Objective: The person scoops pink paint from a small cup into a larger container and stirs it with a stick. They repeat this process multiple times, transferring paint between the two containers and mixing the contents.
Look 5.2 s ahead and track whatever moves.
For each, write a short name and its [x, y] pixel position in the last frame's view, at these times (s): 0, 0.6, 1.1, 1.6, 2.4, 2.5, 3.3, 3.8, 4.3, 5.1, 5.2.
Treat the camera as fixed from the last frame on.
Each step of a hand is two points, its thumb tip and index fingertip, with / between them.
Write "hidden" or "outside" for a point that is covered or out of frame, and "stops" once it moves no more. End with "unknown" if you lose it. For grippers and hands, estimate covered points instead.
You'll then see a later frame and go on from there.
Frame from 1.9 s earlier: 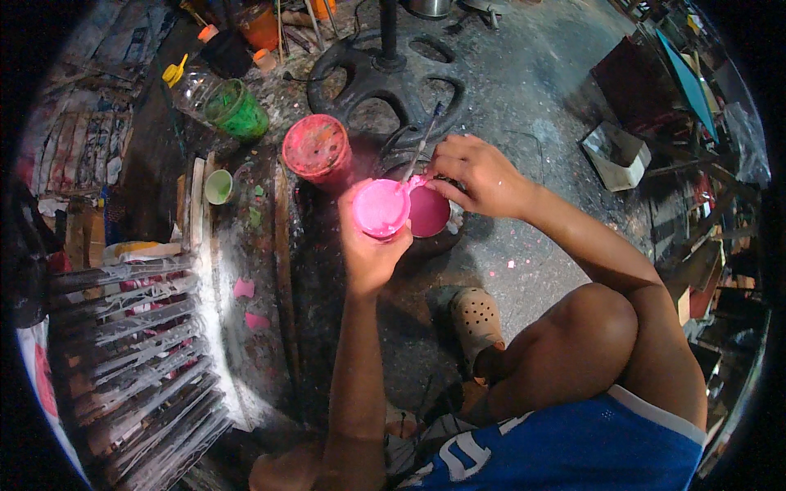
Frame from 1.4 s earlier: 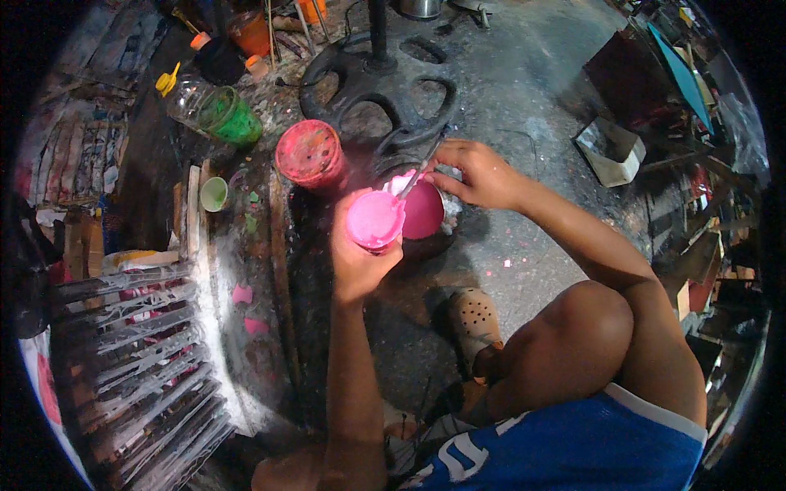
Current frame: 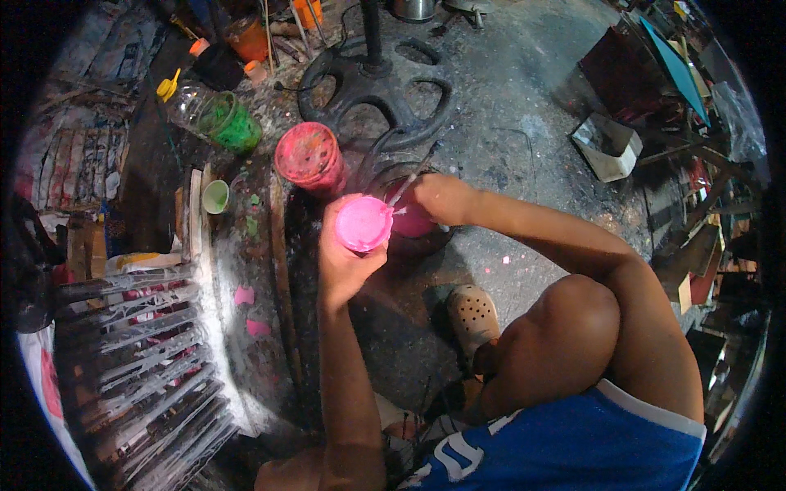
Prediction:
small pink cup: [364, 225] [366, 220] [376, 221] [369, 216] [380, 214] [380, 213] [382, 210] [383, 212] stops
thin metal stirring stick: [404, 188] [402, 169] [406, 181] [428, 143] [421, 171] [423, 172] [421, 184] [422, 188] [419, 186] [424, 191] [424, 191]
left hand: [384, 242]/[361, 199] [389, 235]/[362, 195] [401, 235]/[370, 195] [394, 227]/[362, 191] [390, 230]/[371, 188] [390, 229]/[371, 186] [386, 229]/[375, 182] [386, 231]/[376, 185] [385, 231]/[381, 185] stops
right hand: [425, 207]/[421, 203] [387, 184]/[399, 191] [391, 196]/[405, 186] [423, 115]/[438, 139] [414, 171]/[421, 165] [415, 171]/[423, 165] [426, 179]/[423, 172] [432, 183]/[426, 177] [432, 186]/[423, 177] [432, 192]/[425, 183] [433, 190]/[428, 182]

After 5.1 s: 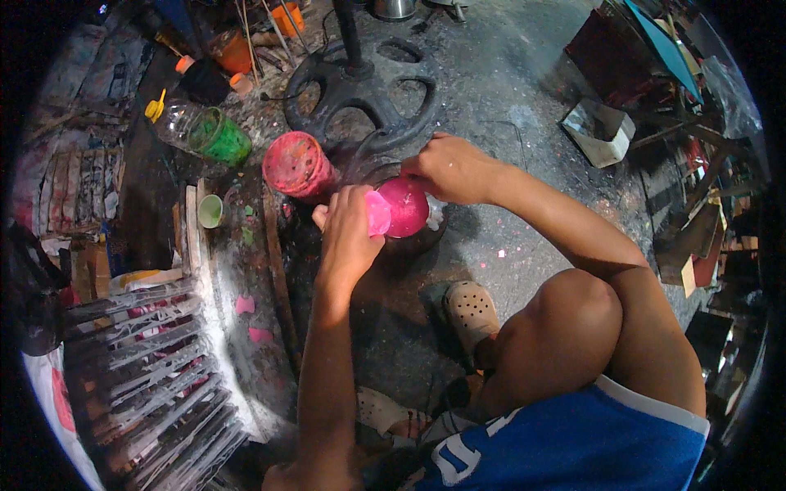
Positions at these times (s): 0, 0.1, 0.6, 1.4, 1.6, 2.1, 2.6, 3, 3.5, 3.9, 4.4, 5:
small pink cup: [376, 214] [373, 216] [369, 212] [376, 205] [378, 205] [383, 205] [383, 206] [365, 206] [338, 221] [333, 228] [286, 252] [323, 275]
left hand: [375, 231]/[371, 188] [373, 233]/[368, 189] [372, 229]/[363, 186] [373, 220]/[372, 180] [374, 220]/[374, 181] [377, 220]/[378, 181] [378, 220]/[378, 181] [378, 224]/[358, 181] [362, 230]/[331, 199] [358, 233]/[319, 204] [306, 244]/[274, 238] [339, 272]/[308, 265]
right hand: [416, 187]/[410, 178] [417, 185]/[412, 178] [419, 161]/[413, 151] [414, 174]/[412, 165] [416, 176]/[411, 168] [415, 182]/[410, 173] [416, 184]/[409, 175] [421, 187]/[418, 180] [410, 188]/[415, 188] [414, 191]/[417, 191] [408, 205]/[402, 201] [426, 188]/[427, 186]

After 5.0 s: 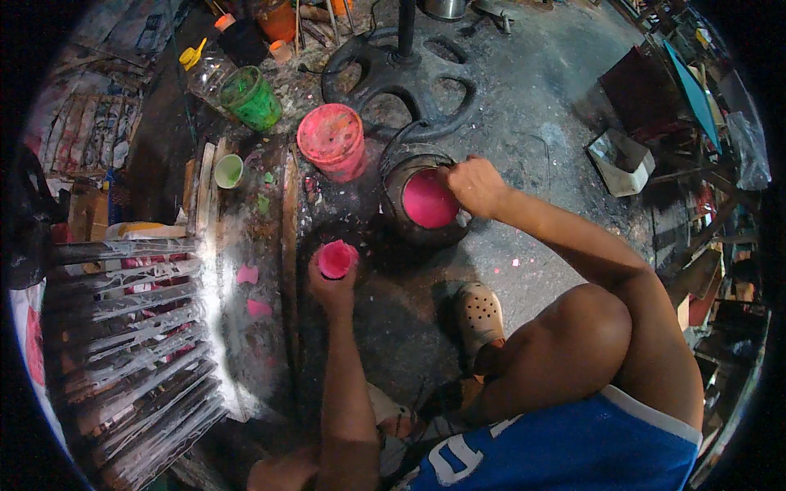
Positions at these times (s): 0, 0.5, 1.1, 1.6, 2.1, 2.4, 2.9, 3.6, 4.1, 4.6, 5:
thin metal stirring stick: [450, 188] [449, 187] [453, 187] [443, 181] hidden hidden hidden [445, 211] [442, 184] [445, 202] [452, 203]
left hand: [353, 260]/[322, 247] [366, 264]/[336, 247] [365, 266]/[333, 249] [371, 268]/[326, 248] [371, 265]/[335, 247] stops
right hand: [456, 189]/[457, 188] [464, 198]/[458, 193] [471, 199]/[473, 191] [462, 190]/[463, 184] [447, 187]/[451, 188] [441, 184]/[447, 185] [461, 204]/[462, 202] [465, 216]/[471, 219] [461, 191]/[466, 193] [460, 215]/[466, 215] [466, 205]/[472, 207]

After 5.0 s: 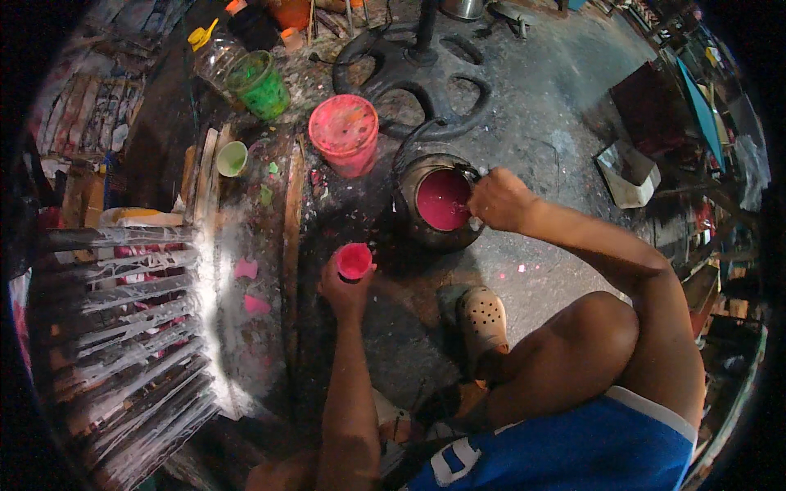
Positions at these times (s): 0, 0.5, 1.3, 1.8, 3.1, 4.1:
thin metal stirring stick: [463, 205] [460, 191] hidden hidden hidden [456, 188]
left hand: [375, 267]/[341, 247] [375, 266]/[342, 247] [373, 265]/[344, 247] [373, 266]/[343, 249] [372, 266]/[345, 249] [362, 257]/[333, 244]
right hand: [478, 209]/[483, 211] [472, 204]/[476, 205] [462, 189]/[467, 189] [475, 226]/[478, 223] [462, 219]/[459, 213] [474, 198]/[464, 183]

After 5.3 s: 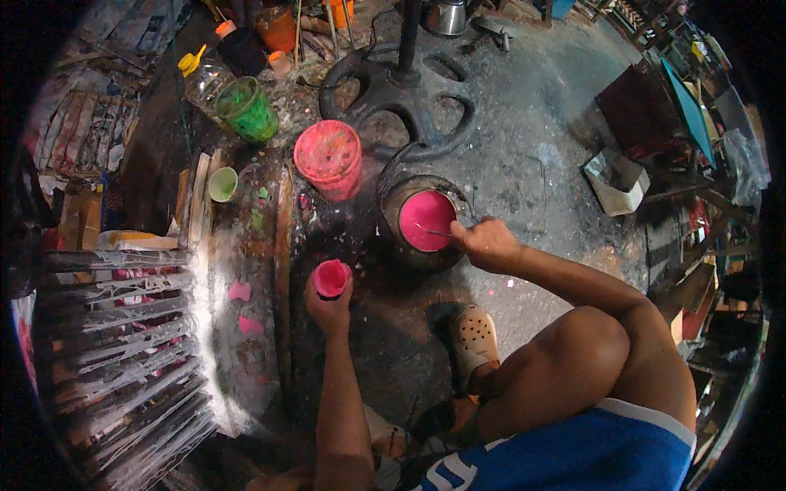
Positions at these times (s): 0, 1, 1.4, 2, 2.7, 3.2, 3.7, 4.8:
thin metal stirring stick: [442, 233] [441, 227] [449, 216] [445, 226] [447, 221] [450, 219] [446, 230] [458, 219]
right hand: [468, 238]/[459, 223] [469, 239]/[458, 224] [467, 231]/[461, 218] [468, 235]/[458, 219] [468, 233]/[458, 217] [470, 230]/[459, 214] [466, 234]/[463, 218] [486, 231]/[472, 222]

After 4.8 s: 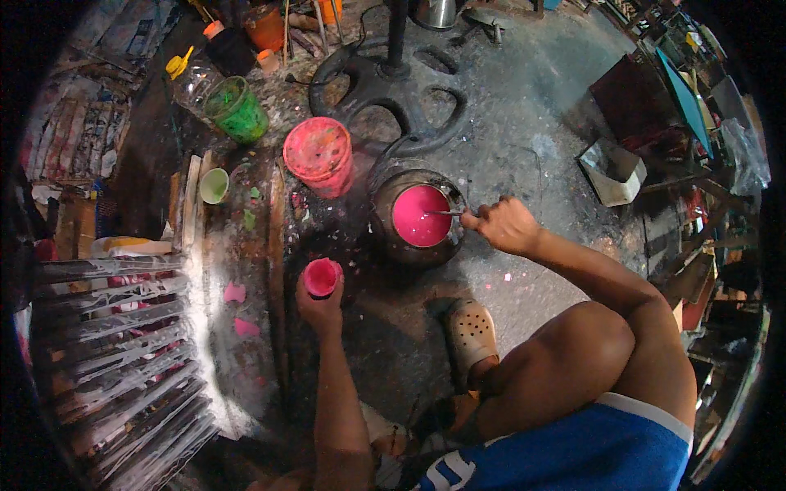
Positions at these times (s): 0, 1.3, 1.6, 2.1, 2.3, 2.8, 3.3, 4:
small pink cup: [322, 277] [327, 282] [329, 279] [333, 286] [335, 278] [338, 264] [343, 265] [357, 265]
thin metal stirring stick: [452, 214] [474, 180] [305, 206] [239, 246] stops
blackened metal kettle: [419, 217] [419, 217] [419, 217] [419, 217] [419, 217] [414, 224] [398, 234] [390, 239]
left hand: [341, 277]/[308, 267] [341, 281]/[314, 273] [349, 274]/[320, 269] [353, 282]/[325, 275] [355, 277]/[324, 268] [353, 269]/[323, 253] [360, 270]/[330, 251] [371, 268]/[343, 250]
right hand: [481, 224]/[466, 216] [531, 165]/[540, 168] [338, 211]/[340, 200] [272, 259]/[263, 249] [297, 214]/[291, 204] [429, 181]/[426, 165] [423, 215]/[453, 206] [398, 236]/[422, 218]

